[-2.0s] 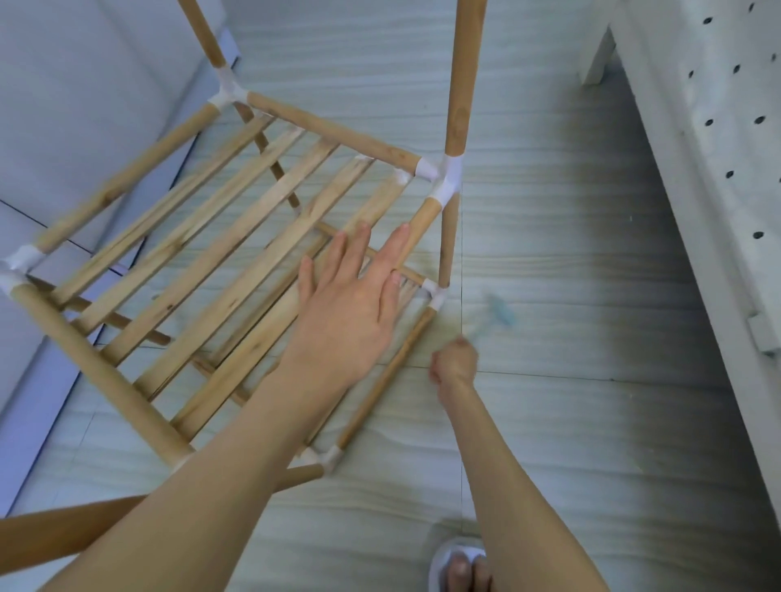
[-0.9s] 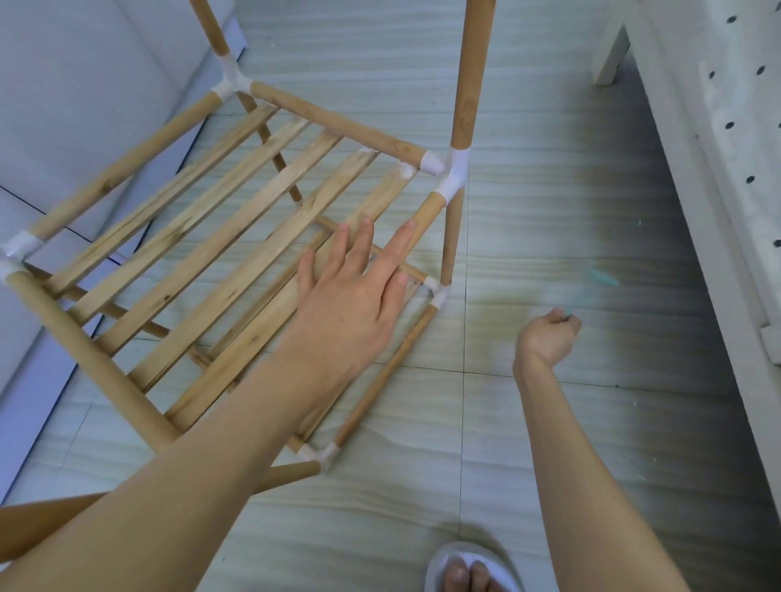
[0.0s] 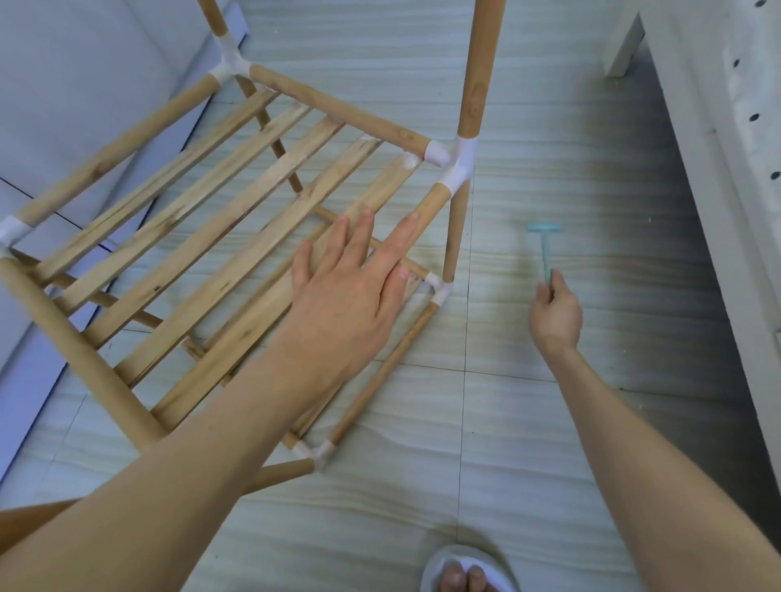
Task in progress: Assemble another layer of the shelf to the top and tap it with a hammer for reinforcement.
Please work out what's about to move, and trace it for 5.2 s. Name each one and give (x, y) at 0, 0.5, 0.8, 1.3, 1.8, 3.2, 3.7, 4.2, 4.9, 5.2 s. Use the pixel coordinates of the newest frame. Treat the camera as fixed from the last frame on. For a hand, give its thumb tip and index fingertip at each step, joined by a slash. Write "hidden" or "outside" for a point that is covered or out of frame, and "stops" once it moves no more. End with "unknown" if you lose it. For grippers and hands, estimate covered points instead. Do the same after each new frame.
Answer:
wooden slatted shelf rack: (229, 244) (228, 241) (233, 206) (191, 211) (170, 216) (263, 195) (264, 194) (264, 194) (285, 193) (291, 175)
small teal hammer: (545, 248) (480, 291) (476, 355) (487, 400) (439, 423) (566, 372) (463, 373) (493, 399) (492, 377) (548, 300)
left hand: (397, 264)/(412, 203) (391, 263)/(408, 202) (405, 214)/(406, 147) (422, 384)/(443, 317) (275, 378)/(302, 338) (369, 243)/(374, 212) (369, 242)/(373, 211) (370, 244)/(374, 212) (452, 201)/(436, 181) (436, 237)/(428, 181)
right hand: (532, 290)/(526, 287) (502, 312)/(498, 294) (485, 382)/(480, 379) (503, 435)/(486, 442) (460, 454)/(446, 458) (522, 404)/(517, 408) (468, 410)/(464, 422) (507, 450)/(494, 461) (488, 408)/(470, 410) (542, 334)/(536, 338)

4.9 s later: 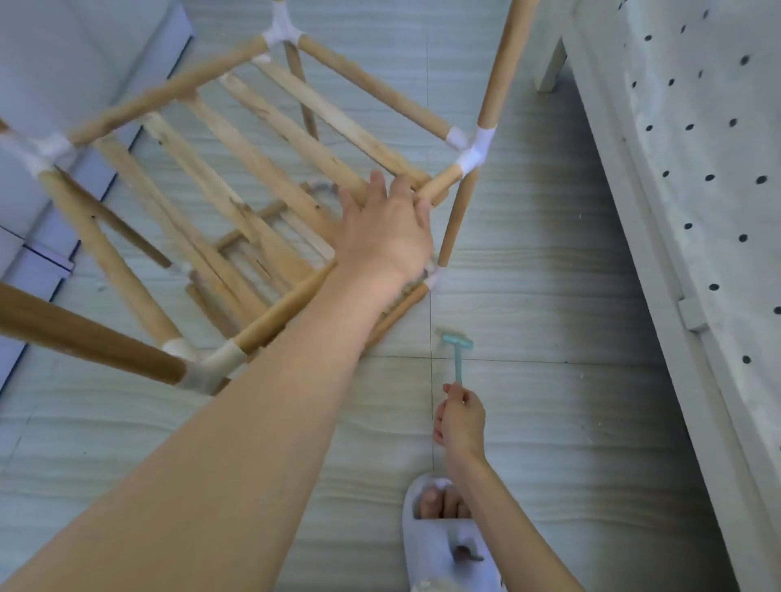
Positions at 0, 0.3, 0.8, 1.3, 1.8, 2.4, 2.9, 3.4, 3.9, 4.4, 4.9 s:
wooden slatted shelf rack: (262, 189) (270, 172) (277, 172) (276, 173) (273, 167) (238, 167) (248, 142) (291, 140) (295, 140) (298, 133) (308, 154)
small teal hammer: (458, 358) (502, 286) (472, 274) (445, 268) (461, 312) (399, 347) (448, 353) (443, 346) (452, 360) (450, 359) (480, 353)
left hand: (418, 196)/(402, 179) (405, 228)/(395, 179) (409, 222)/(399, 181) (407, 221)/(399, 182) (407, 211)/(399, 178) (296, 392)/(306, 393) (394, 290)/(349, 259) (375, 260)/(379, 213) (374, 258)/(380, 215) (351, 251)/(363, 200) (432, 222)/(402, 196)
right hand: (455, 386)/(439, 389) (498, 317)/(493, 321) (438, 285)/(422, 283) (433, 299)/(432, 295) (445, 347)/(434, 336) (395, 389)/(385, 394) (452, 391)/(437, 398) (448, 386)/(434, 383) (451, 402)/(436, 398) (444, 400)/(431, 405) (470, 383)/(454, 391)

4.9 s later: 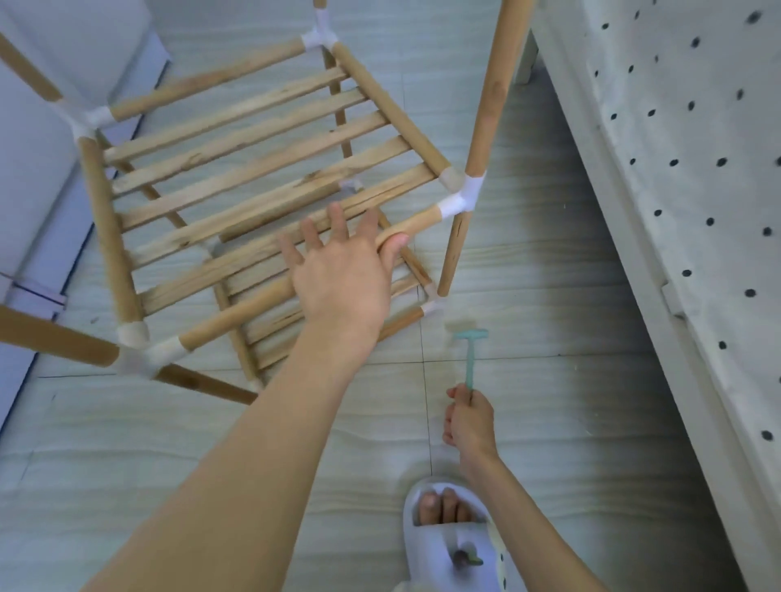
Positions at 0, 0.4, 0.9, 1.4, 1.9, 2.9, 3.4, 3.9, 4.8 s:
wooden slatted shelf rack: (269, 177) (278, 169) (276, 173) (269, 162) (224, 160) (281, 138) (283, 137) (285, 136) (288, 167)
small teal hammer: (470, 355) (564, 356) (499, 348) (457, 332) (412, 381) (433, 344) (429, 350) (474, 357) (433, 290)
left hand: (401, 233)/(371, 208) (389, 229)/(390, 189) (391, 228)/(392, 191) (397, 192)/(391, 159) (188, 364)/(203, 350) (373, 233)/(382, 198) (370, 234)/(381, 195) (318, 236)/(329, 192) (349, 239)/(350, 193)
right hand: (463, 386)/(446, 395) (500, 339)/(491, 339) (447, 346)/(432, 347) (444, 364)/(427, 368) (416, 401)/(399, 416) (435, 385)/(424, 381) (428, 389)/(419, 391) (457, 388)/(447, 388) (424, 321)/(412, 333)

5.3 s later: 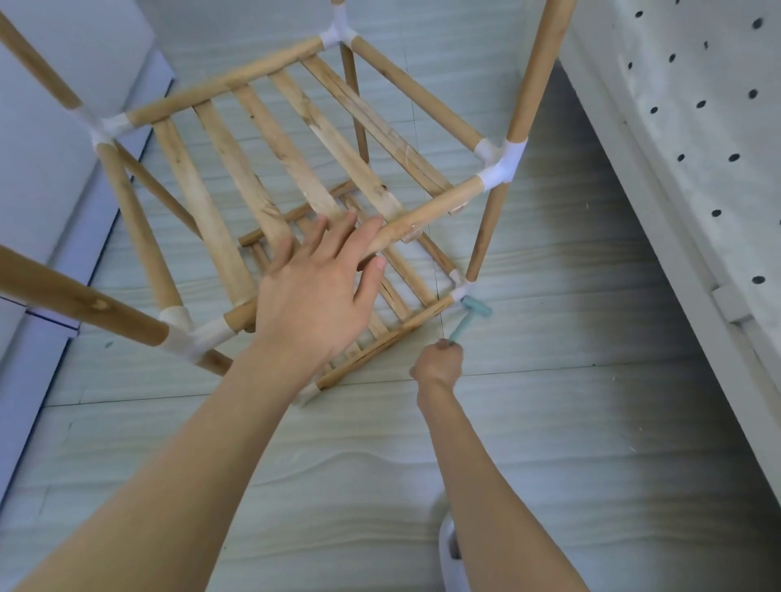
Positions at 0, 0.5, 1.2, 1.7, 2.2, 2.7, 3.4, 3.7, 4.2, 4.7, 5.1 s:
wooden slatted shelf rack: (299, 177) (297, 176) (296, 153) (296, 153) (296, 153) (296, 153) (306, 127) (320, 138) (272, 76) outside outside
small teal hammer: (467, 319) (491, 315) (342, 419) (154, 463) (112, 526) outside outside outside outside hidden hidden
left hand: (377, 255)/(375, 208) (378, 253)/(374, 208) (248, 469)/(270, 410) outside/(16, 569) outside/(11, 581) outside unknown
right hand: (450, 349)/(446, 347) (446, 342)/(439, 335) (329, 426)/(351, 454) outside/(33, 530) (190, 521)/(171, 492) (70, 534)/(120, 517) unknown

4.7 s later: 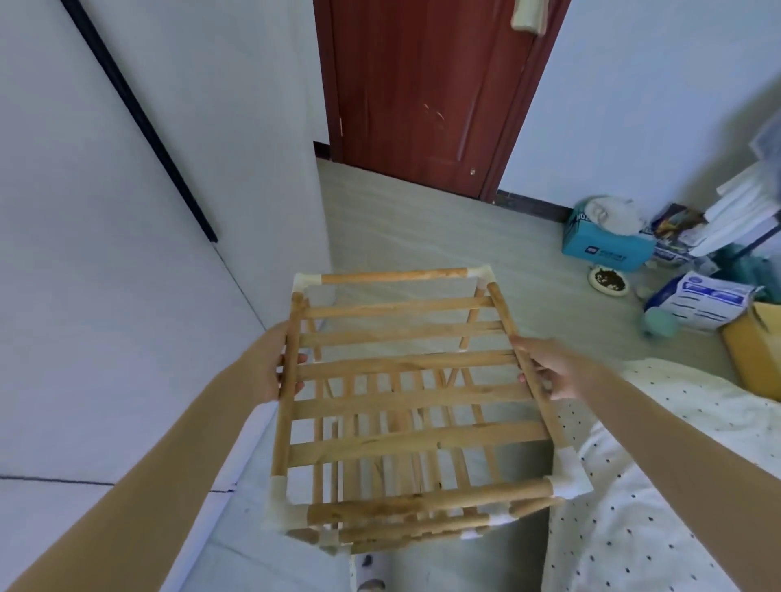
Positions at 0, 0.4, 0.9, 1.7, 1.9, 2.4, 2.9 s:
wooden slatted shelf rack: (409, 397) (441, 258) (436, 143) (354, 98) (341, 110) (322, 144) (322, 142)
left hand: (299, 324)/(305, 345) (352, 142)/(359, 156) (368, 31)/(379, 44) (302, 20)/(314, 24) (297, 37)/(306, 41) (284, 89)/(287, 94) (279, 83)/(281, 94)
right hand: (506, 342)/(510, 359) (533, 163)/(532, 175) (499, 31)/(503, 37) outside/(384, 8) (353, 13)/(356, 18) (321, 63)/(322, 70) (315, 58)/(320, 70)

